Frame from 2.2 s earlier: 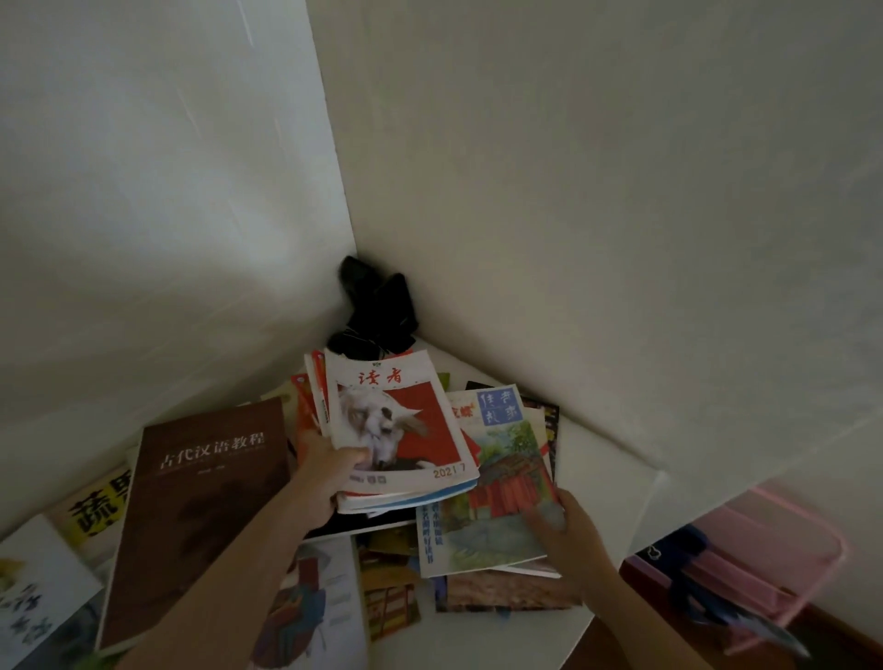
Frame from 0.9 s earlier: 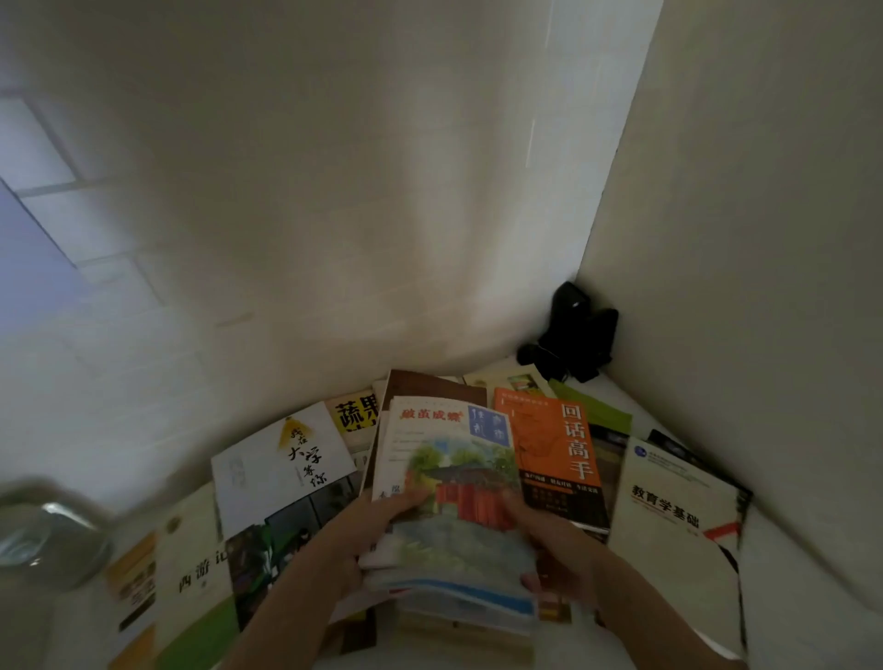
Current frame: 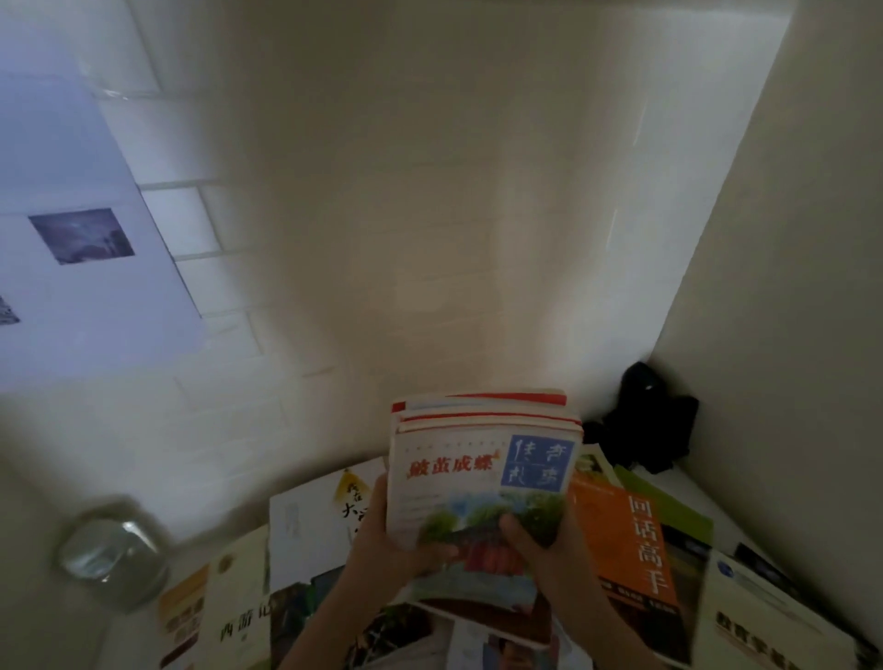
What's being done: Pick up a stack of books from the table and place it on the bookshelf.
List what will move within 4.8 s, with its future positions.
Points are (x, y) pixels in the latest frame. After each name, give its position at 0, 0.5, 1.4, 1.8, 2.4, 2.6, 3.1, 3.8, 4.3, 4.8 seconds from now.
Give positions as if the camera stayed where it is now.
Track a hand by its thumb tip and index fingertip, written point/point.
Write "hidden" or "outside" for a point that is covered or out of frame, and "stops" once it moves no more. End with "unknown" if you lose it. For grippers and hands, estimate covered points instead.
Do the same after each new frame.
stack of magazines: (480, 497) (482, 498) (382, 486) hidden hidden hidden hidden hidden hidden hidden
magazine with red temple cover: (480, 508) (482, 510) (382, 486) hidden hidden hidden hidden hidden hidden hidden
left hand: (451, 554)/(419, 476) (460, 519)/(437, 462) (342, 539)/(315, 479) unknown
right hand: (496, 521)/(522, 478) (496, 509)/(526, 463) (448, 534)/(470, 444) unknown

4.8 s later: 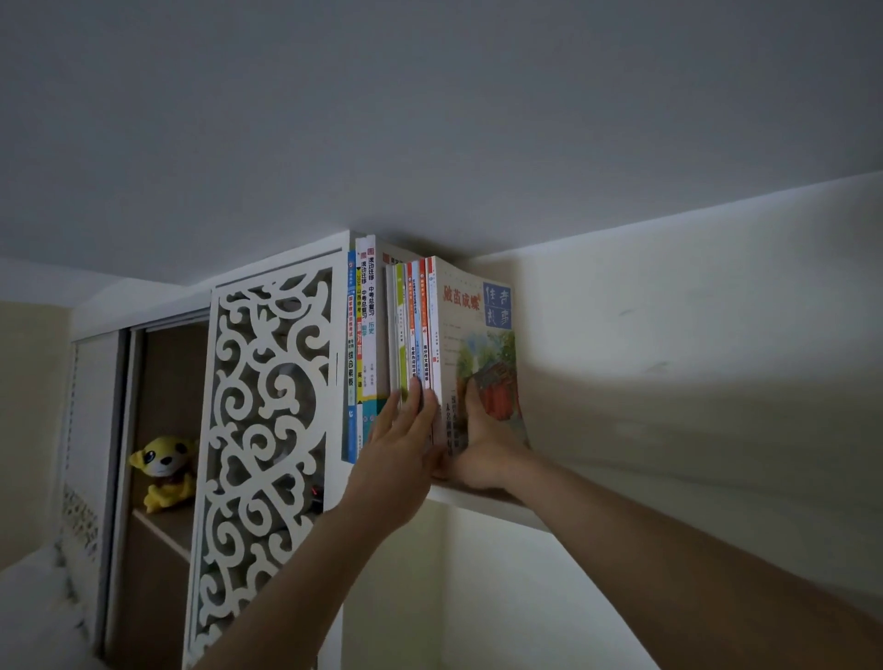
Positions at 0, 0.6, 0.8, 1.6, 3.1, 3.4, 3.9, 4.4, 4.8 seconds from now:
left hand: (441, 436)/(428, 380) outside unknown
right hand: (429, 458)/(477, 374) outside unknown

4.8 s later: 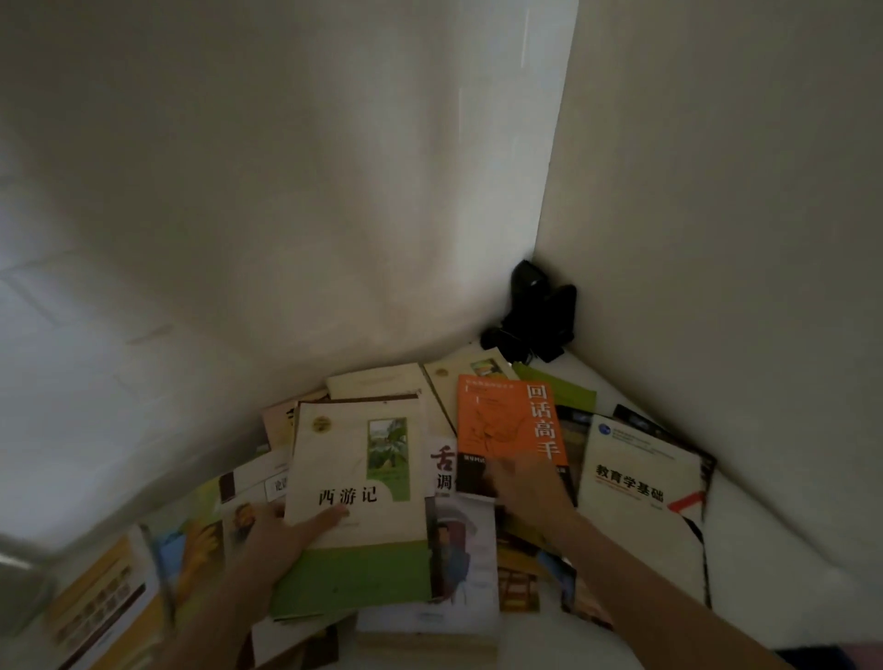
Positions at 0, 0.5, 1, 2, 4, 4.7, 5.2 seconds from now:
cream and green book (西游记): (356, 504) (354, 506) (425, 419) (430, 509) (202, 582) (238, 547) outside
white book with dark photo and yellow emblem: hidden hidden (518, 447) hidden (174, 522) (191, 462) outside
brown book (古代汉语教程): (359, 401) (359, 403) (381, 402) (420, 399) (147, 513) (183, 443) hidden
orange and black book (回话高手): (510, 435) (509, 438) (524, 406) hidden hidden hidden hidden
left hand: (347, 506)/(322, 510) (345, 506)/(332, 510) (398, 422)/(410, 424) (409, 508)/(375, 501) (219, 616)/(185, 562) (241, 563)/(165, 519) outside
right hand: (488, 456)/(495, 485) (510, 488)/(537, 472) (518, 463)/(520, 441) (452, 525)/(454, 511) (249, 576)/(260, 496) (309, 523)/(302, 469) outside

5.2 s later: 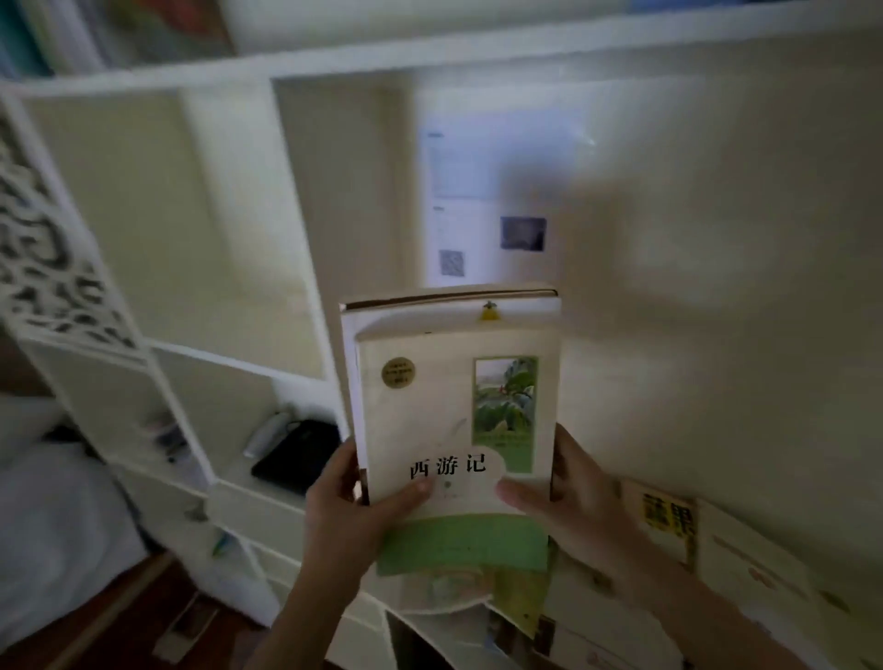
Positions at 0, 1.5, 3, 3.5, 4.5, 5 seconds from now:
cream and green book (西游记): (458, 449) outside outside outside hidden hidden
white book with dark photo and yellow emblem: (455, 312) outside outside outside hidden hidden
brown book (古代汉语教程): (453, 297) outside outside outside hidden hidden
left hand: (431, 497)/(395, 441) outside outside (138, 38)/(143, 22) outside/(675, 629) outside
right hand: (501, 487)/(511, 431) outside (104, 53)/outside (151, 24)/(158, 27) outside outside

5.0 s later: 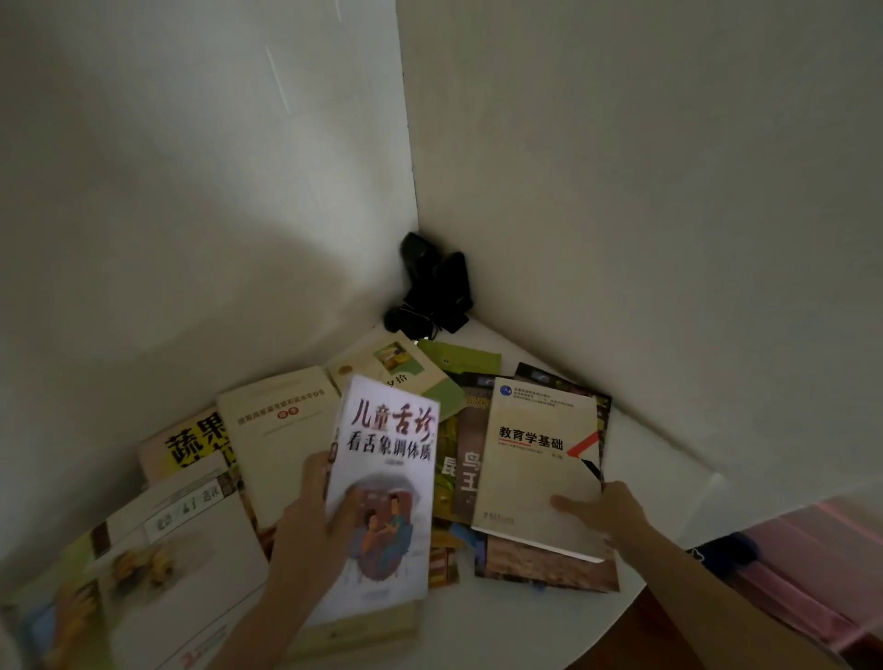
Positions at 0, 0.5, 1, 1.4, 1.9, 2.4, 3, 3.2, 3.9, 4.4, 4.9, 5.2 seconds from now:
white book with tongue cartoon (儿童舌诊): (375, 497) (521, 467) (546, 474) (545, 472) (270, 478) (232, 540) (270, 524) (257, 527) (183, 583) (287, 497) (283, 501) (309, 500)
cream book with red stripe (教育学基础): (541, 466) (585, 453) (529, 431) (485, 413) hidden hidden hidden hidden hidden hidden hidden hidden
olive green book (中国通史): (76, 608) (76, 608) (76, 608) (76, 608) (76, 608) (76, 608) (76, 608) (76, 608) (76, 608) (137, 615) (71, 623) (173, 501)
left hand: (358, 485)/(341, 458) (499, 441)/(482, 429) (521, 458)/(497, 445) (519, 464)/(486, 445) (232, 494)/(200, 483) (134, 643)/(79, 614) (146, 588)/(117, 598) (160, 570)/(160, 590) (165, 608)/(164, 591) (127, 618)/(74, 614) (5, 617)/outside (90, 505)/(75, 488)
right hand: (544, 498)/(589, 502) (603, 476)/(591, 506) (557, 502)/(574, 494) (562, 472)/(576, 498) (309, 472)/(320, 457) (264, 524)/(264, 524) (295, 511)/(301, 498) (283, 511)/(291, 500) (203, 557)/(212, 532) (310, 494)/(316, 474) (320, 501)/(325, 452) (288, 475)/(297, 477)

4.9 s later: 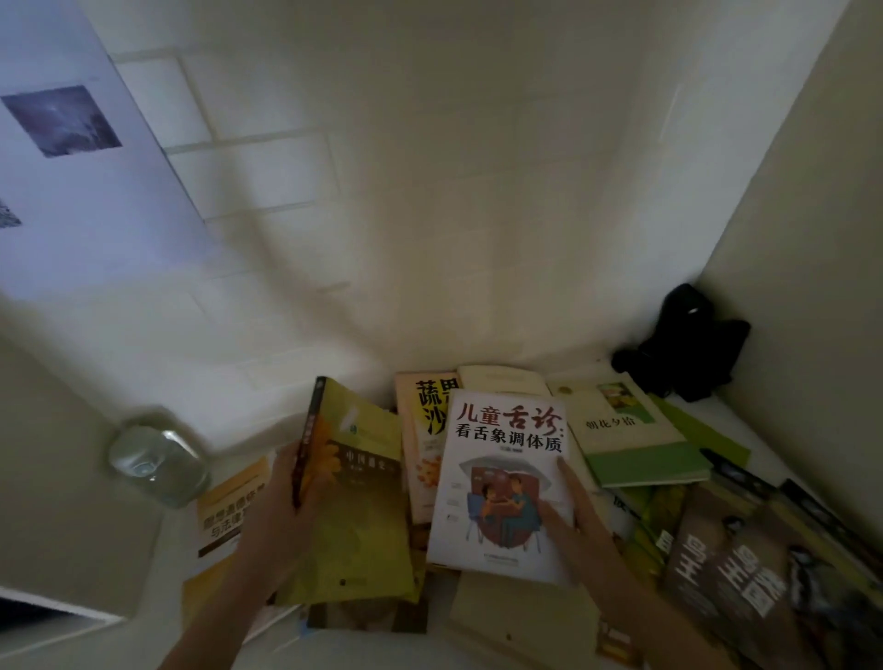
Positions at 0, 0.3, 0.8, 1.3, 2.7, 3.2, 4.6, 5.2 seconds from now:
white book with tongue cartoon (儿童舌诊): (502, 486) (544, 501) (503, 572) (505, 571) hidden hidden (399, 356) hidden
olive green book (中国通史): (352, 495) (449, 442) (509, 477) (512, 474) (408, 492) hidden (394, 381) hidden
orange and white textbook: (228, 532) (228, 532) (228, 532) (242, 546) (479, 484) (479, 490) (413, 461) hidden
left hand: (330, 466)/(318, 442) (411, 415)/(394, 396) (465, 458)/(451, 442) (266, 566)/(206, 579) (447, 507)/(418, 508) (461, 491)/(444, 485) (385, 488)/(356, 428) unknown
right hand: (539, 506)/(552, 462) (544, 469)/(529, 473) (536, 502)/(553, 460) (537, 498)/(553, 462) (512, 477)/(516, 467) (497, 489)/(516, 478) (433, 486)/(442, 433) unknown

